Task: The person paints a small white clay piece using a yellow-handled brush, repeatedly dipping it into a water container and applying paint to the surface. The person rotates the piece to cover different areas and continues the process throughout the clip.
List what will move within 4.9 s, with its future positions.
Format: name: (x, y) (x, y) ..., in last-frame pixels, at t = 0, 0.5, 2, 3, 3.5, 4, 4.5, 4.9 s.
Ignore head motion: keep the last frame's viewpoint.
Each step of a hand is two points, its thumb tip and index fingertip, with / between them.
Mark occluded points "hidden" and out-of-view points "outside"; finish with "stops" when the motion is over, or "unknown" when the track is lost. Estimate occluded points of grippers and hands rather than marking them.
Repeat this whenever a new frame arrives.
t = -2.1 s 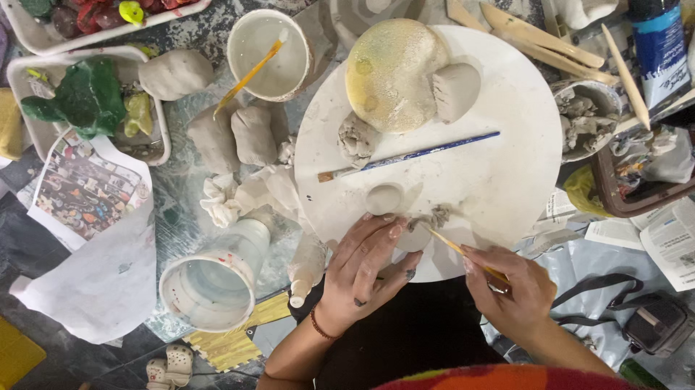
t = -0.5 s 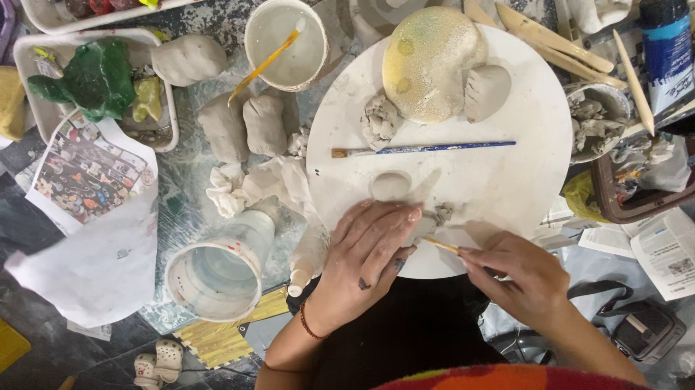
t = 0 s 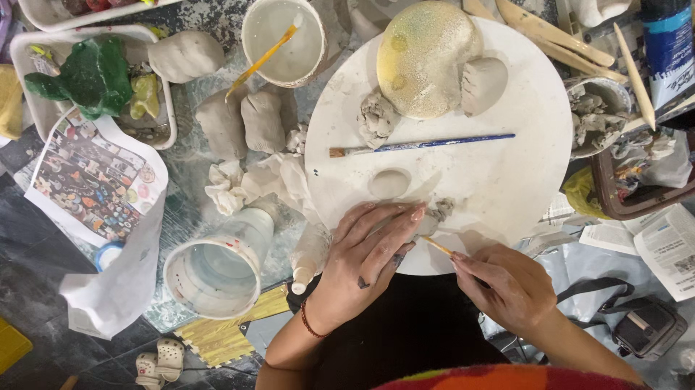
yellow-handled sculpting tool: (450, 253) (443, 249) (500, 239) (499, 230) (506, 227) (536, 203) (593, 188) (649, 169)
clump of clay scraps: (442, 208) (442, 208) (442, 208) (451, 211) (440, 218) (458, 219) (601, 190) hidden
left hand: (409, 247)/(419, 213) (412, 244)/(422, 212) (425, 257)/(418, 213) (434, 232)/(450, 200) (430, 228)/(438, 214) (451, 222)/(457, 197) (583, 187)/(622, 169) (610, 144)/(669, 105)
right hand: (453, 261)/(465, 252) (448, 265)/(455, 246) (497, 242)/(510, 232) (502, 234)/(513, 224) (510, 232)/(518, 227) (543, 209)/(554, 208) (606, 205)/(608, 206) (656, 188)/(657, 188)

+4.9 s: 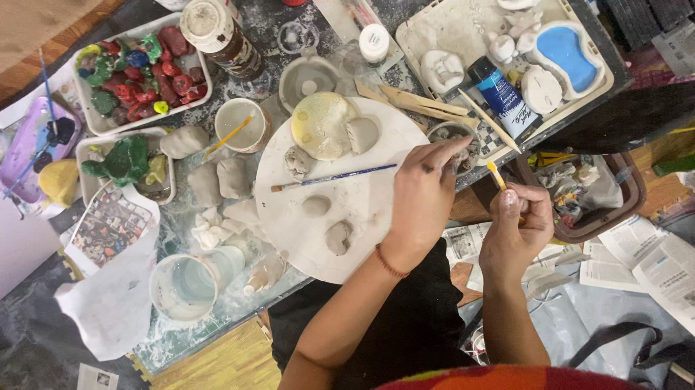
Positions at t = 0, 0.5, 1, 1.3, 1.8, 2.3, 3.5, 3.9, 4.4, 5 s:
yellow-handled sculpting tool: (500, 181) (471, 206) (415, 249) (389, 248) (387, 254) (387, 255) (374, 247) (378, 249) (390, 251) (391, 255)
left hand: (452, 165)/(467, 136) (388, 250)/(385, 231) (348, 266)/(331, 225) (362, 250)/(317, 224) (359, 255)/(324, 230) (358, 255)/(327, 228) (360, 257)/(327, 231) (360, 255)/(323, 229) (357, 263)/(322, 234) (357, 263)/(322, 233)
right hand: (507, 193)/(510, 194) (482, 219)/(485, 207) (415, 251)/(416, 240) (395, 254)/(397, 244) (390, 256)/(393, 249) (390, 258)/(392, 250) (375, 255)/(376, 243) (380, 259)/(380, 246) (392, 254)/(395, 242) (392, 256)/(395, 247)

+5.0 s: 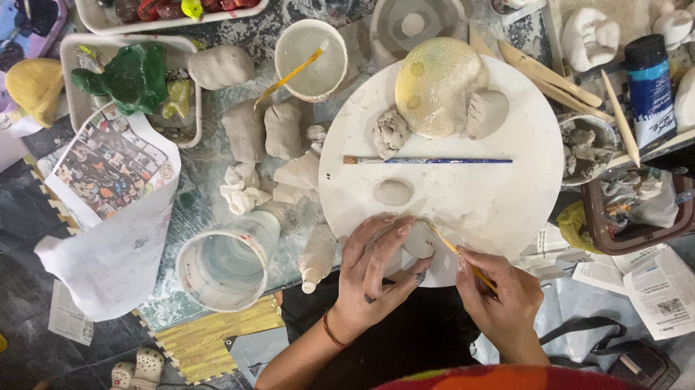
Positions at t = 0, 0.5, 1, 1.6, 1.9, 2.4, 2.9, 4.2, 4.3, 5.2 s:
left hand: (424, 262)/(404, 227) (425, 261)/(405, 228) (424, 264)/(404, 225) (416, 266)/(404, 228) (420, 260)/(404, 228) (420, 257)/(406, 226) (412, 255)/(407, 221) (412, 250)/(407, 219) (413, 249)/(406, 218) (421, 248)/(402, 215)
right hand: (461, 259)/(469, 250) (452, 264)/(459, 251) (460, 272)/(466, 257) (462, 263)/(468, 253) (459, 265)/(467, 255) (448, 263)/(455, 252) (461, 266)/(469, 257) (452, 266)/(456, 254) (448, 266)/(453, 255) (454, 265)/(463, 256)

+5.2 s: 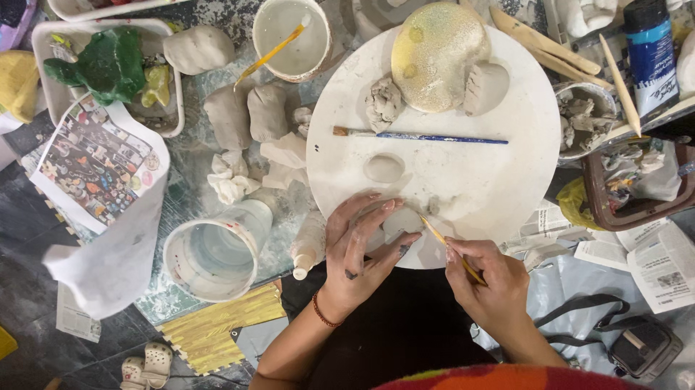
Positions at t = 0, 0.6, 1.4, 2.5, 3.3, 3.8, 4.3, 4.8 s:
left hand: (415, 235)/(392, 202) (413, 234)/(392, 203) (414, 226)/(386, 199) (420, 231)/(376, 192) (417, 233)/(385, 195) (417, 234)/(389, 195) (419, 237)/(373, 194) (420, 232)/(380, 193)

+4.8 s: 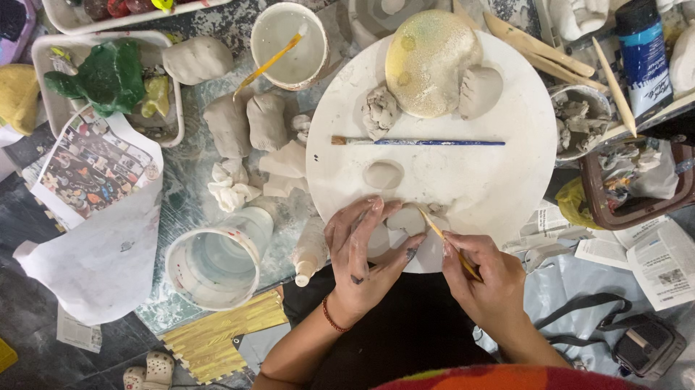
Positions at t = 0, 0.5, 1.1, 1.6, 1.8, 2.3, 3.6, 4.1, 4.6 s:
yellow-handled sculpting tool: (447, 243) (447, 244) (455, 244) (442, 250) (441, 251) (432, 245) (439, 249) stops
left hand: (420, 237)/(379, 200) (419, 236)/(384, 201) (399, 244)/(377, 195) (404, 237)/(376, 196) (406, 237)/(377, 199) (405, 235)/(376, 199) (413, 240)/(381, 203) (412, 242)/(376, 208) (416, 247)/(365, 211)
right hand: (444, 246)/(453, 236) (445, 250)/(450, 239) (458, 245)/(463, 235) (442, 252)/(447, 245) (439, 252)/(444, 241) (429, 247)/(435, 238) (437, 252)/(444, 241) (443, 250)/(449, 237) (436, 257)/(443, 243)

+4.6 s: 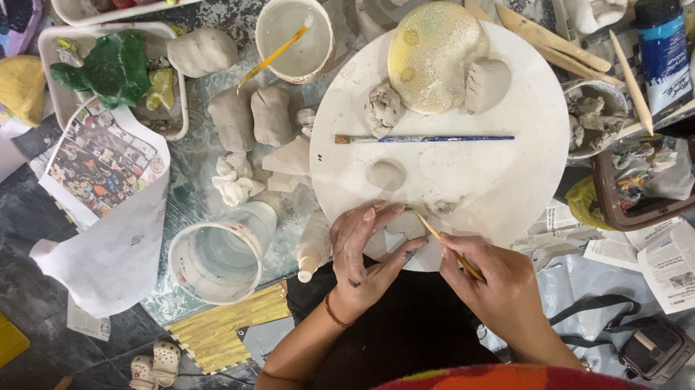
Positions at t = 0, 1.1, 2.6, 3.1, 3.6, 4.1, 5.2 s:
yellow-handled sculpting tool: (447, 245) (451, 239) (454, 247) (449, 248) (452, 244) (451, 244) (484, 237)
left hand: (422, 245)/(371, 208) (422, 241)/(384, 206) (414, 238)/(392, 208) (420, 241)/(394, 209) (422, 242)/(388, 206) (421, 240)/(386, 206) (448, 248)/(444, 209)
right hand: (442, 255)/(449, 241) (450, 250)/(457, 237) (454, 258)/(461, 244) (447, 259)/(455, 246) (451, 254)/(460, 239) (448, 254)/(459, 240) (482, 240)/(488, 228)

